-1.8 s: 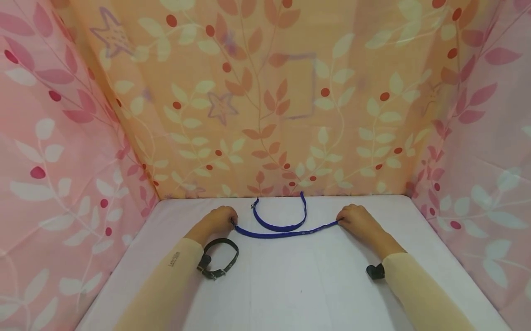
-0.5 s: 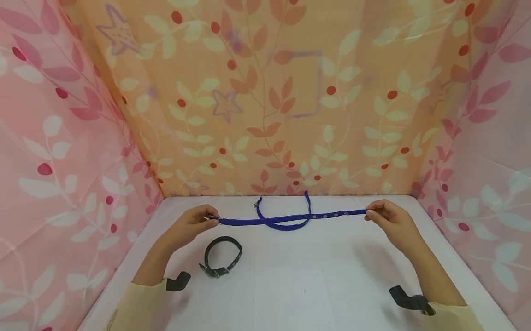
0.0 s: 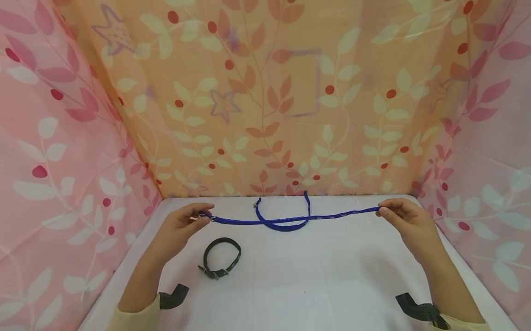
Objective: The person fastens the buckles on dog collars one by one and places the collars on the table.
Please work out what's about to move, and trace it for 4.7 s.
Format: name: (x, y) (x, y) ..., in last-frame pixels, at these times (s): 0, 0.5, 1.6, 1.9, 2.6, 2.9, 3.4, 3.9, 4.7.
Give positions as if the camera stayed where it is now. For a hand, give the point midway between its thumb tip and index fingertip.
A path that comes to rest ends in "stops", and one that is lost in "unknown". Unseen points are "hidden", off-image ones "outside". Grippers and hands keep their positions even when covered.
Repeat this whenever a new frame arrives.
blue dog collar: (290, 220) (291, 225) (296, 266) (294, 268) (286, 270) (284, 267) (283, 276) (282, 281) (272, 274)
left hand: (209, 215) (204, 202) (243, 235) (247, 233) (256, 240) (260, 246) (269, 255) (272, 259) (248, 240)
right hand: (380, 210) (385, 206) (349, 220) (328, 223) (294, 239) (287, 245) (277, 254) (273, 257) (284, 255)

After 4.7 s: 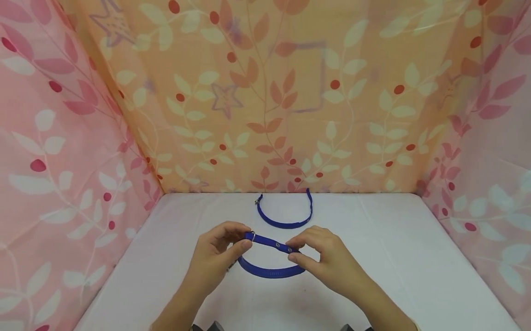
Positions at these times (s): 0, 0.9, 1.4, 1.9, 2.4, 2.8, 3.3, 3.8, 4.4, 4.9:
blue dog collar: (274, 273) (276, 273) (281, 281) (282, 278) (285, 280) (281, 279) (278, 281) (275, 285) (274, 282) (272, 272)
left hand: (250, 238) (260, 241) (268, 248) (265, 247) (277, 256) (278, 254) (278, 255) (273, 252) stops
right hand: (286, 255) (281, 253) (278, 255) (279, 259) (289, 248) (294, 238) (290, 244) (294, 247) (289, 251) (285, 251)

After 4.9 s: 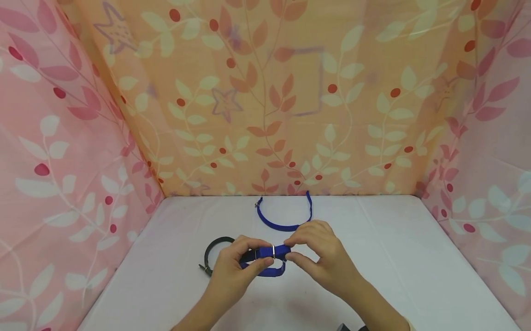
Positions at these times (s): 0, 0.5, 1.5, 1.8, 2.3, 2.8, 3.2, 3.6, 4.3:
blue dog collar: (270, 272) (273, 271) (278, 269) (280, 275) (278, 289) (280, 288) (280, 289) stops
left hand: (271, 255) (275, 259) (255, 242) (268, 248) (273, 255) (279, 259) stops

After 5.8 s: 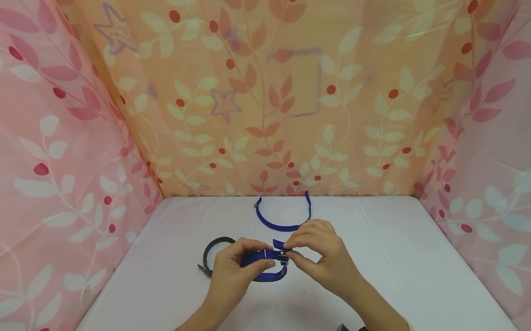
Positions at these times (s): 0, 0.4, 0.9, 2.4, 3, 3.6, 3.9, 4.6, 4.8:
blue dog collar: (269, 277) (268, 281) (268, 282) (275, 243) (276, 231) (281, 226) (283, 222) (280, 219) (280, 218)
left hand: (270, 256) (272, 259) (274, 261) (252, 240) (255, 238) (262, 243) (263, 243) (258, 241) (257, 241)
right hand: (285, 253) (287, 259) (284, 263) (296, 248) (297, 254) (297, 242) (299, 236) stops

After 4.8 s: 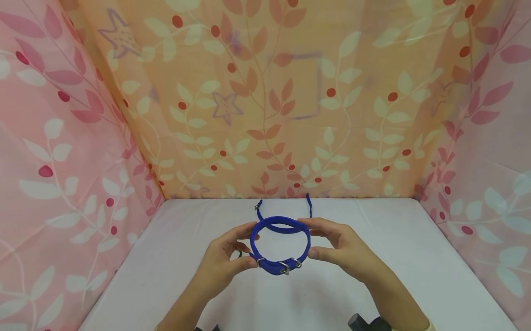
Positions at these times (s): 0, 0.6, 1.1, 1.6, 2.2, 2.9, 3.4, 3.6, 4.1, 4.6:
blue dog collar: (280, 220) (282, 214) (281, 212) (289, 227) (284, 233) (283, 238) stops
left hand: (258, 242) (255, 237) (257, 235) (267, 254) (265, 256) (266, 257) (267, 259) stops
right hand: (301, 239) (303, 234) (303, 232) (307, 242) (300, 250) (296, 256) stops

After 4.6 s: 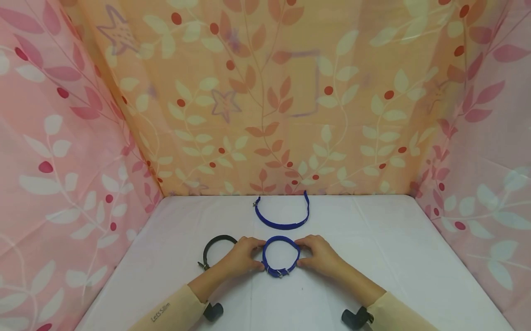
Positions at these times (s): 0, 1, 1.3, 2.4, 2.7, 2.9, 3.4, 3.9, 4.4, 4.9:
left hand: (265, 257) (261, 240) (257, 222) (254, 200) (255, 199) (255, 201) (259, 203) (258, 202) (254, 198) (252, 195)
right hand: (294, 254) (302, 240) (303, 226) (314, 196) (312, 198) (311, 200) (309, 204) (308, 203) (308, 200) (310, 197)

